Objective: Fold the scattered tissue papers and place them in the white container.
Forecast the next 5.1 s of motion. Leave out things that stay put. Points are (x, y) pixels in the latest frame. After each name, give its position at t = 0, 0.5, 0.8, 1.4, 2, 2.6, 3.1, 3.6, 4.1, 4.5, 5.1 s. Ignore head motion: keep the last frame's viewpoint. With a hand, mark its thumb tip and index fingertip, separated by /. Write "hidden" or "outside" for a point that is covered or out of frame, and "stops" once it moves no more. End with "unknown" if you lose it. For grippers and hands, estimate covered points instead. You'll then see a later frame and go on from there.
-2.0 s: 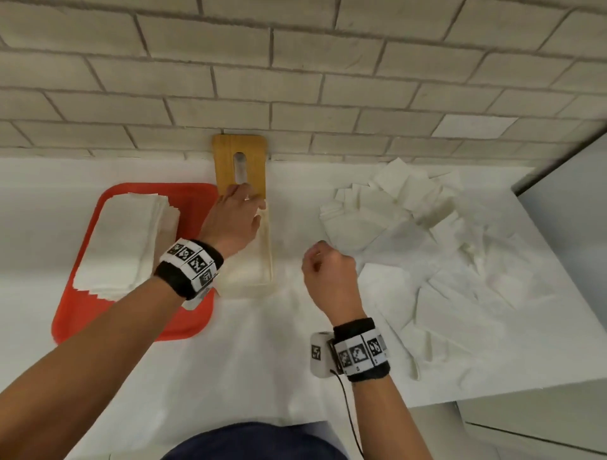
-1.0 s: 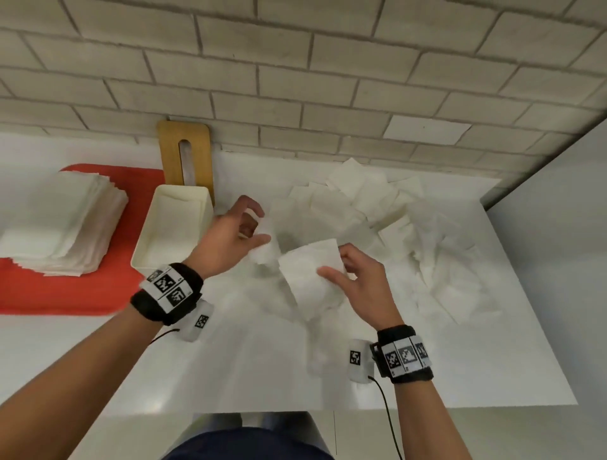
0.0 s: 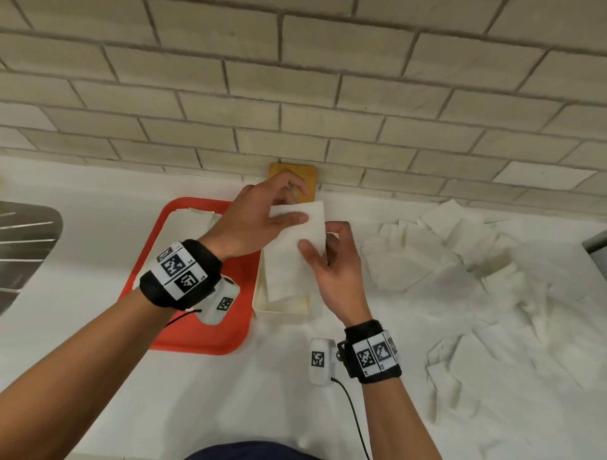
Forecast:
white tissue paper: (292, 250) (283, 268) (291, 288) (291, 288) (291, 288) (291, 288) (291, 288) hidden hidden hidden hidden
white tissue paper: hidden hidden hidden (482, 376) (599, 350) (497, 347) (439, 301) (316, 256) (284, 266) (284, 280) (284, 280)
left hand: (307, 219)/(305, 196) (278, 235)/(294, 239) (314, 247)/(319, 241) (488, 418)/(458, 391) (508, 408)/(459, 349) (490, 327)/(484, 328) (414, 272)/(426, 267) (304, 214)/(302, 201) (273, 243)/(283, 246) (363, 298)/(366, 298) (498, 401)/(473, 369)
right hand: (305, 242)/(319, 234) (292, 295)/(290, 289) (345, 294)/(342, 292) (477, 387)/(493, 362) outside/(601, 359) (508, 355)/(524, 357) (456, 295)/(465, 309) (333, 270)/(352, 260) (294, 290)/(291, 286) (418, 330)/(417, 324) (479, 402)/(494, 388)

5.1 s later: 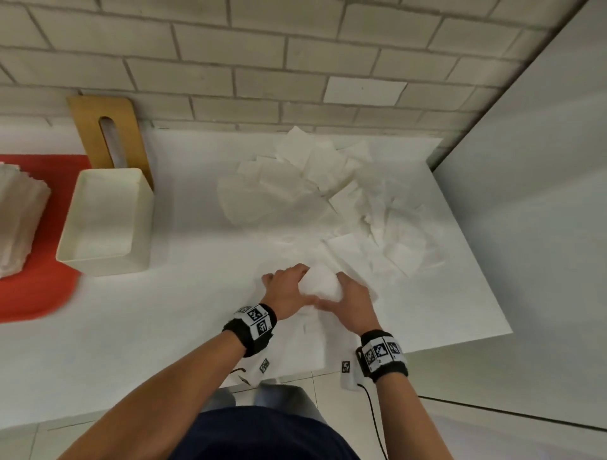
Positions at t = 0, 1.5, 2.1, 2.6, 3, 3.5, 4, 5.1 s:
white tissue paper: (321, 283) (195, 225) (89, 202) (103, 218) (99, 230) (99, 230) (99, 230) hidden
white tissue paper: hidden hidden hidden hidden hidden (293, 278) (263, 226) outside
left hand: (324, 298)/(311, 278) (182, 201)/(208, 207) (81, 175)/(82, 150) (93, 201)/(87, 204) (114, 195)/(115, 195) (288, 279)/(274, 266) (258, 249)/(258, 232) outside
right hand: (311, 302)/(327, 289) (214, 191)/(221, 189) (105, 230)/(104, 225) (29, 263)/(64, 261) (173, 235)/(172, 232) (295, 282)/(311, 280) (340, 269)/(348, 269) (105, 220)/(105, 193)

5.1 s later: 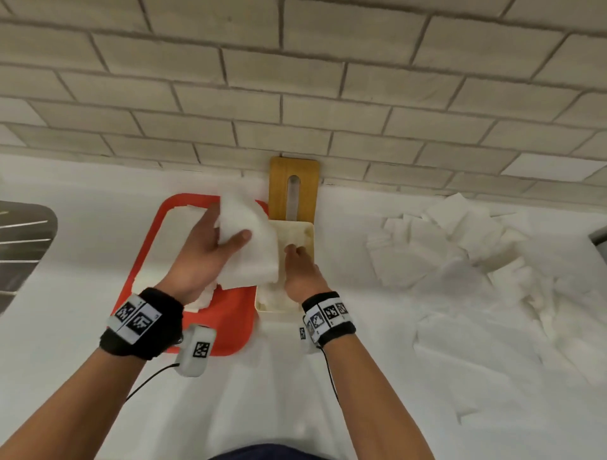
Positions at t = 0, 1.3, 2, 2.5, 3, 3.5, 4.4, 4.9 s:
white tissue paper: (247, 244) (289, 276) stops
white tissue paper: hidden (443, 342) (468, 342) (440, 311) (435, 323) (418, 306) (453, 312) (426, 321)
white tissue paper: hidden hidden hidden hidden hidden (458, 337) (471, 342) (458, 365)
left hand: (248, 231)/(240, 203) (382, 332)/(385, 334) (451, 326)/(440, 321) (425, 299)/(436, 279) (446, 305)/(433, 289) (421, 301)/(416, 279) (454, 298)/(436, 295) (425, 307)/(415, 300)
right hand: (292, 274)/(290, 247) (454, 358)/(469, 337) (499, 367)/(516, 339) (467, 329)/(459, 319) (473, 347)/(463, 333) (462, 344)/(472, 342) (470, 349)/(480, 326) (473, 365)/(495, 349)

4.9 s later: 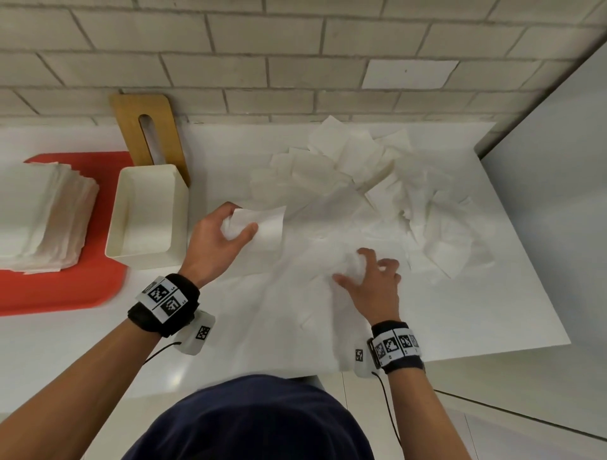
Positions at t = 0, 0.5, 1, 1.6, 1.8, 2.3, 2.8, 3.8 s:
white tissue paper: (258, 237) (265, 220) (260, 228) (131, 211) (90, 197) (82, 185) (108, 182) (146, 215)
white tissue paper: (327, 280) (314, 292) (265, 230) (134, 211) (90, 198) (79, 187) (107, 183) hidden
bunch of white tissues: hidden hidden hidden hidden hidden (200, 179) (200, 179) (271, 181)
left hand: (256, 224)/(248, 219) (260, 213)/(256, 209) (245, 192)/(259, 194) (131, 181)/(135, 168) (75, 153)/(82, 153) (59, 133)/(57, 149) (96, 133)/(82, 125) (172, 208)/(178, 204)
right hand: (339, 276)/(361, 260) (308, 286)/(315, 279) (274, 198)/(285, 197) (128, 165)/(147, 162) (91, 183)/(100, 169) (111, 187)/(131, 184) (126, 198)/(136, 186) (250, 211)/(276, 190)

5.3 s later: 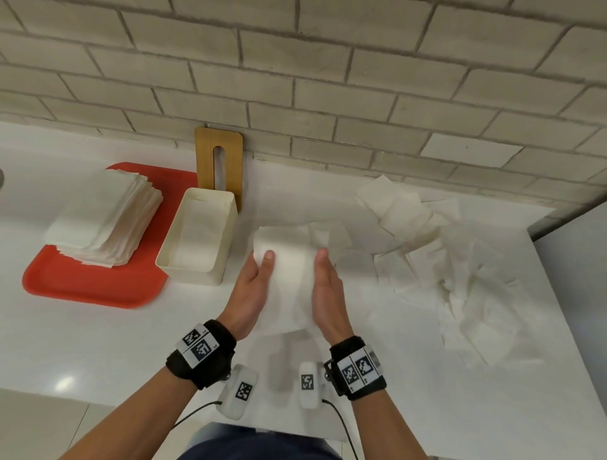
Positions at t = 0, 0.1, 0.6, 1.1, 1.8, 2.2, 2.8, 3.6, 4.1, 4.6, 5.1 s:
bunch of white tissues: (287, 275) (281, 276) (250, 303) (251, 316) (253, 305) (217, 281) (93, 266) (192, 220) (196, 229) stops
white tissue paper: hidden hidden hidden hidden hidden hidden hidden (258, 246) (297, 243) (272, 260) (261, 241)
left hand: (272, 251)/(282, 245) (274, 263)/(277, 251) (227, 302)/(223, 293) (222, 322)/(219, 291) (223, 302)/(223, 288) (163, 278)/(166, 273) (90, 250)/(82, 244) (168, 193)/(172, 183) (207, 253)/(214, 250) (273, 262)/(264, 237) (240, 224)/(245, 215)
right hand: (316, 250)/(311, 244) (281, 271)/(293, 255) (286, 311)/(288, 303) (281, 334)/(303, 303) (295, 329)/(299, 304) (291, 254)/(286, 249) (208, 201)/(205, 203) (200, 243)/(217, 220) (295, 252)/(325, 229) (289, 250)/(286, 247) (339, 285)/(376, 280)

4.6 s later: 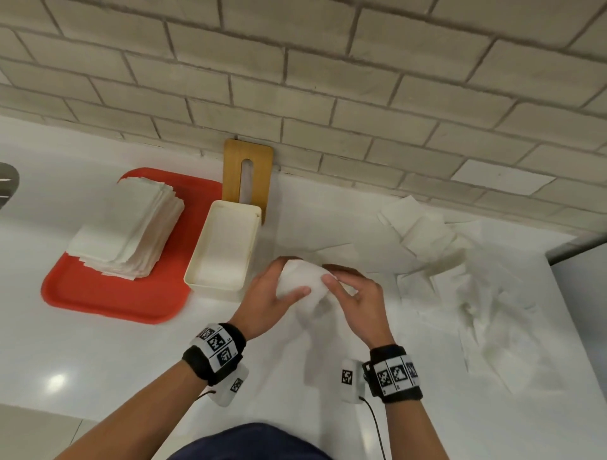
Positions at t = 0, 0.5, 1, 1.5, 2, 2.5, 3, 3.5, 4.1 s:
white tissue paper: (303, 283) (294, 263) (288, 274) (283, 284) (235, 239) (234, 255) (225, 248) stops
white tissue paper: (381, 294) (382, 296) (332, 284) (287, 284) (238, 239) (236, 257) (226, 249) stops
white tissue paper: (337, 258) (337, 258) (337, 258) (337, 258) (337, 258) (319, 253) (317, 298) (339, 309) (316, 310)
left hand: (308, 287)/(297, 260) (279, 248)/(281, 238) (282, 258)/(299, 262) (259, 241)/(281, 243) (229, 198)/(229, 193) (244, 227)/(248, 219) (288, 305)/(282, 292) (297, 306)/(295, 304) (309, 287)/(299, 287)
right hand: (327, 276)/(323, 272) (363, 307)/(400, 302) (334, 273)/(338, 259) (279, 265)/(293, 259) (237, 270)/(236, 266) (306, 272)/(307, 240) (335, 313)/(350, 311) (354, 306)/(360, 312) (334, 307)/(338, 305)

